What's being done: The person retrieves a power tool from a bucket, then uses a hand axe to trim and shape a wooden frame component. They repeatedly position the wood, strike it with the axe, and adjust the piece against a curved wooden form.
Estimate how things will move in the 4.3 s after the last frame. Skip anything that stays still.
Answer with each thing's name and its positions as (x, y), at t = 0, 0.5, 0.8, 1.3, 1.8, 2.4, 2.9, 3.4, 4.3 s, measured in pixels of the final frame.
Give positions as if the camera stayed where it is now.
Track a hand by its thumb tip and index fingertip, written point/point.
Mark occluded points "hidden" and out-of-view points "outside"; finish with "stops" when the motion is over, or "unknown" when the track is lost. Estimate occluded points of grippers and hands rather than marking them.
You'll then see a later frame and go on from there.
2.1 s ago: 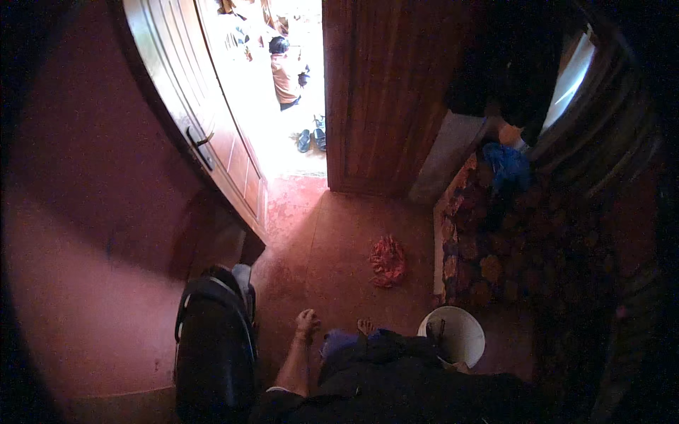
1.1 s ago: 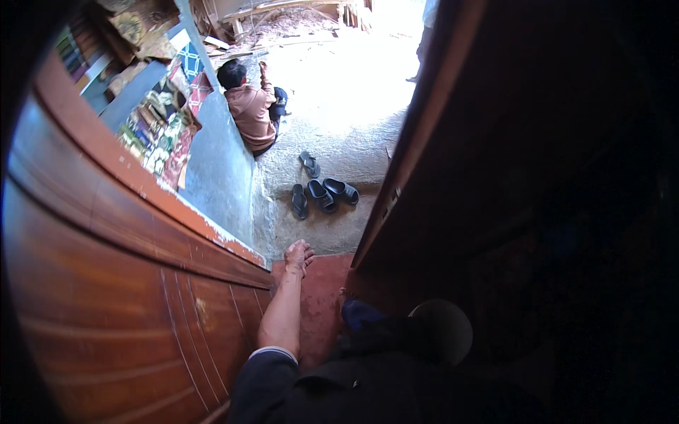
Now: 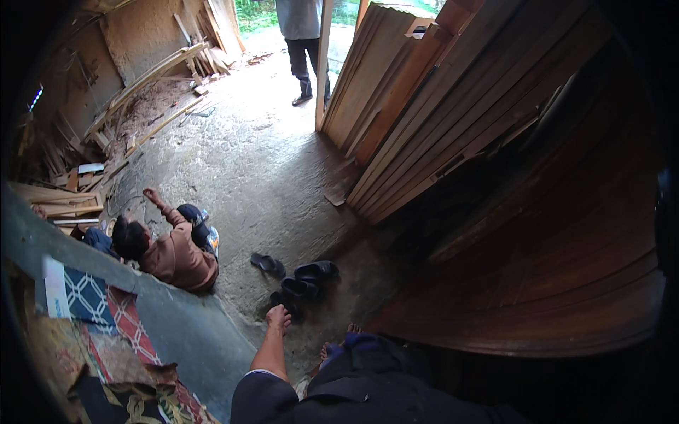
white plastic bucket with yellow label: (440, 362) (403, 367) (387, 361) (360, 332) (343, 265) (313, 167) (259, 122) (219, 119) (198, 121)
trim router wrapped in blue-grey cord: hidden hidden hidden hidden hidden (310, 186) (258, 136) (219, 130) (196, 130)
trim router with red band and black cord: hidden hidden hidden hidden hidden hidden hidden (209, 127) (190, 125)
left hand: (282, 304)/(283, 305) (288, 263)/(290, 266) (256, 264)/(258, 264) (228, 273)/(231, 276) (226, 252)/(228, 256) (213, 188)/(215, 194) (181, 180)/(184, 186) (171, 181)/(173, 188) (184, 140)/(183, 144)
right hand: (415, 338)/(415, 339) (393, 323)/(392, 326) (380, 324)/(378, 328) (360, 309)/(357, 313) (342, 266)/(339, 272) (323, 192)/(321, 196) (270, 130)/(270, 136) (228, 122)/(228, 125) (207, 122)/(211, 121)

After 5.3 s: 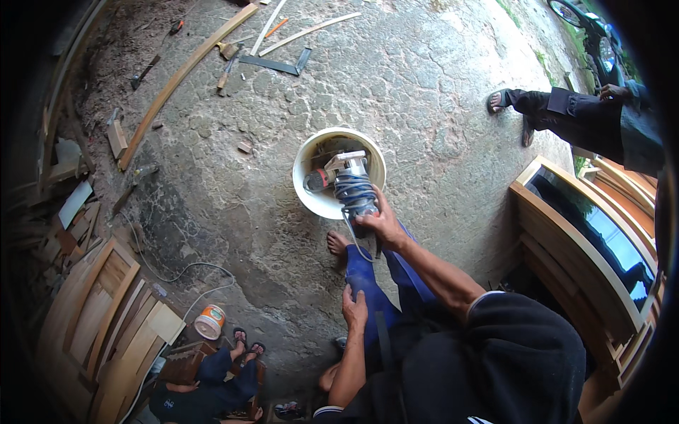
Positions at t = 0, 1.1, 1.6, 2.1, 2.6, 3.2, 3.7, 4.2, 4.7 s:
trim router wrapped in blue-grey cord: (353, 188) (320, 297) (321, 306) (370, 287) (389, 284) (391, 268) (377, 226) (351, 186) hidden
trim router with red band and black cord: (317, 180) (317, 180) (317, 180) (317, 180) (327, 176) (332, 186) (273, 246) (289, 307) (302, 327)
left hand: (361, 291)/(346, 284) (337, 361)/(330, 348) (305, 353)/(287, 328) (311, 300)/(312, 294) (329, 188)/(324, 167) (327, 207)/(317, 186) (289, 261)/(276, 240) (291, 326)/(306, 298) (304, 347)/(317, 307)
right hand: (360, 219)/(371, 188) (390, 340)/(335, 252) (380, 340)/(332, 267) (405, 310)/(373, 272) (413, 297)/(397, 278) (414, 286)/(398, 269) (403, 246)/(386, 226) (346, 187)/(357, 175) (336, 238)/(305, 211)

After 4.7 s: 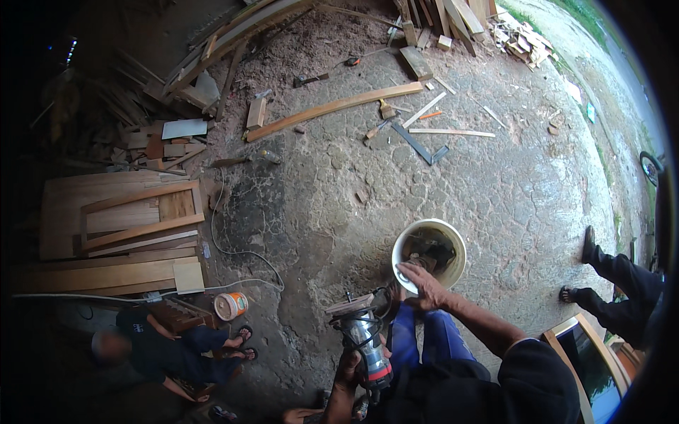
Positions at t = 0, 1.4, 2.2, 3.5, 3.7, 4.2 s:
trim router with red band and black cord: (363, 339) (209, 315) (176, 209) (211, 111) (213, 88) (236, 51)
left hand: (354, 355)/(376, 335) (196, 331)/(231, 303) (160, 221)/(200, 196) (207, 112)/(226, 108) (210, 87)/(221, 86) (241, 50)/(240, 49)
right hand: (409, 299)/(402, 267) (282, 371)/(257, 351) (324, 199)/(309, 189) (284, 27)/(287, 30) (329, 44)/(332, 45) (408, 100)/(404, 99)

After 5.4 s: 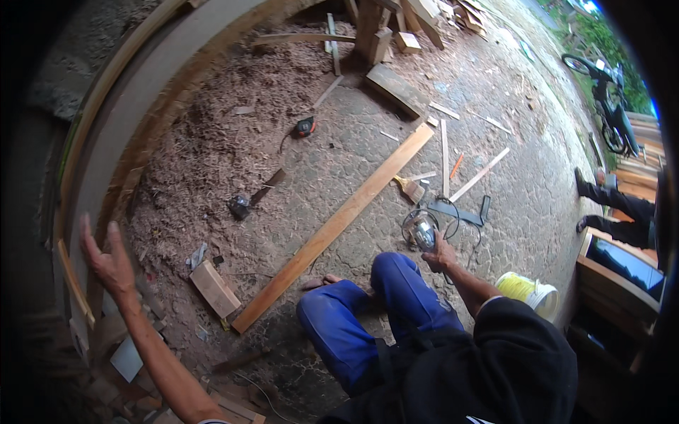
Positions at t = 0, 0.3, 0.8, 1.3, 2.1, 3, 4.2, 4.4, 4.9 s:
trim router with red band and black cord: (425, 234) (415, 232) (413, 230) hidden hidden hidden (398, 232) stops
hammer with green handle: (72, 159) (72, 159) (72, 159) (72, 159) (62, 175) (394, 178) (403, 232) (404, 231) (407, 222)
long U-shaped wooden frame: (101, 95) (101, 95) (101, 95) (101, 95) (101, 95) (139, 36) (154, 9) (157, 11) outside
left hand: (111, 227)/(88, 216) (122, 172)/(95, 161) (114, 161)/(101, 162) (105, 164)/(102, 169) (109, 164)/(103, 171) (97, 127)/(88, 132) (99, 93)/(82, 87) (98, 95)/(81, 90) (52, 128)/(37, 121)
right hand: (425, 257)/(437, 230) (414, 250)/(425, 233) (414, 245)/(425, 227) (272, 140)/(259, 124) (77, 148)/(70, 140) (391, 187)/(392, 183) (400, 240)/(404, 239) (401, 243)/(406, 241) (395, 233)/(397, 232)

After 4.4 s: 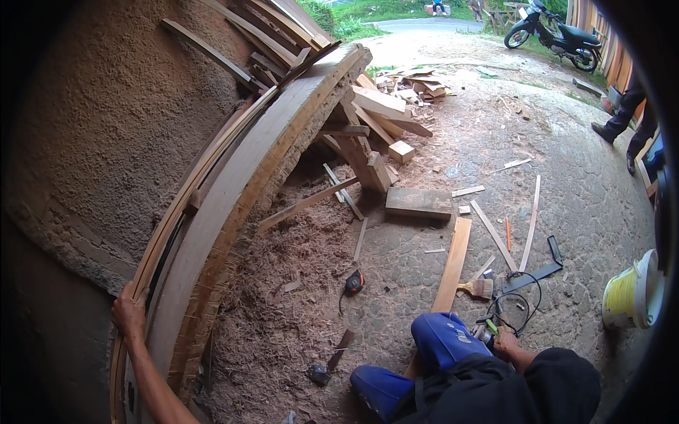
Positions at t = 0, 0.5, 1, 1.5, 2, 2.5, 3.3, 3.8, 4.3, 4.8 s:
long U-shaped wooden frame: (172, 212) (144, 205) (164, 208) (176, 277) (325, 296) (379, 314) (380, 344) stops
long wooden plank: (442, 304) (442, 304) (442, 304) (442, 304) (442, 304) (442, 304) (442, 304) (442, 304) (416, 366) (403, 375)
left hand: (143, 290)/(127, 283) (103, 316)/(87, 305) (127, 395)/(105, 377) outside (307, 423)/(292, 418) (359, 380)/(348, 377) (373, 370)/(370, 369) (403, 362)/(401, 356) (419, 363)/(413, 350) (412, 367)/(404, 358)
right hand: (494, 340)/(499, 335) (484, 335)/(486, 332) (352, 293)/(344, 274) (189, 292)/(203, 259) (334, 314)/(351, 289) (378, 303)/(386, 296) (387, 303)/(391, 286) (393, 328)/(385, 326) stops

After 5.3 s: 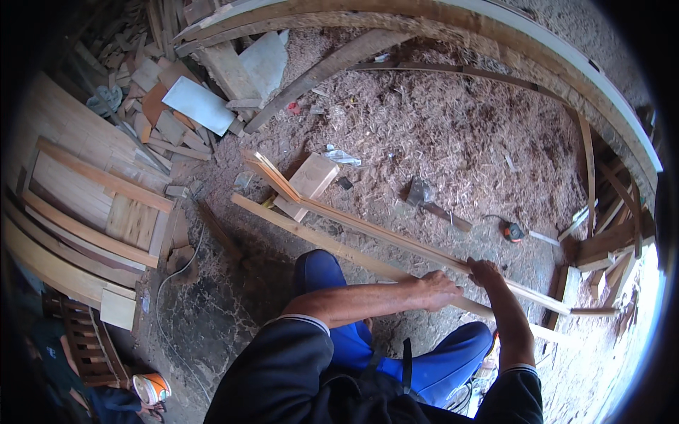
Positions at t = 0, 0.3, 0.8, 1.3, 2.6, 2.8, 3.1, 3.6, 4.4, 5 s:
long U-shaped wooden frame: (430, 252) (436, 255) stops
long wooden plank: (414, 282) (380, 263) (373, 281) (370, 269) (442, 219) (487, 268) (541, 271) (563, 235) (568, 230) (563, 232)
left hand: (442, 300)/(451, 291) (447, 292)/(445, 287) (428, 315)/(434, 303) (432, 313)/(438, 294) (368, 174)/(371, 169) (393, 196)/(381, 192) (437, 222)/(445, 177) (476, 205)/(432, 169) (485, 177)/(450, 138) (466, 187)/(453, 150)
right hand: (469, 278)/(470, 264) (471, 278)/(472, 263) (470, 272)/(468, 266) (462, 273)/(467, 250) (499, 296)/(515, 292) (504, 290)/(523, 284) (519, 277)/(543, 264) (548, 232)/(557, 229) (557, 222)/(564, 220) (552, 237)/(571, 231)

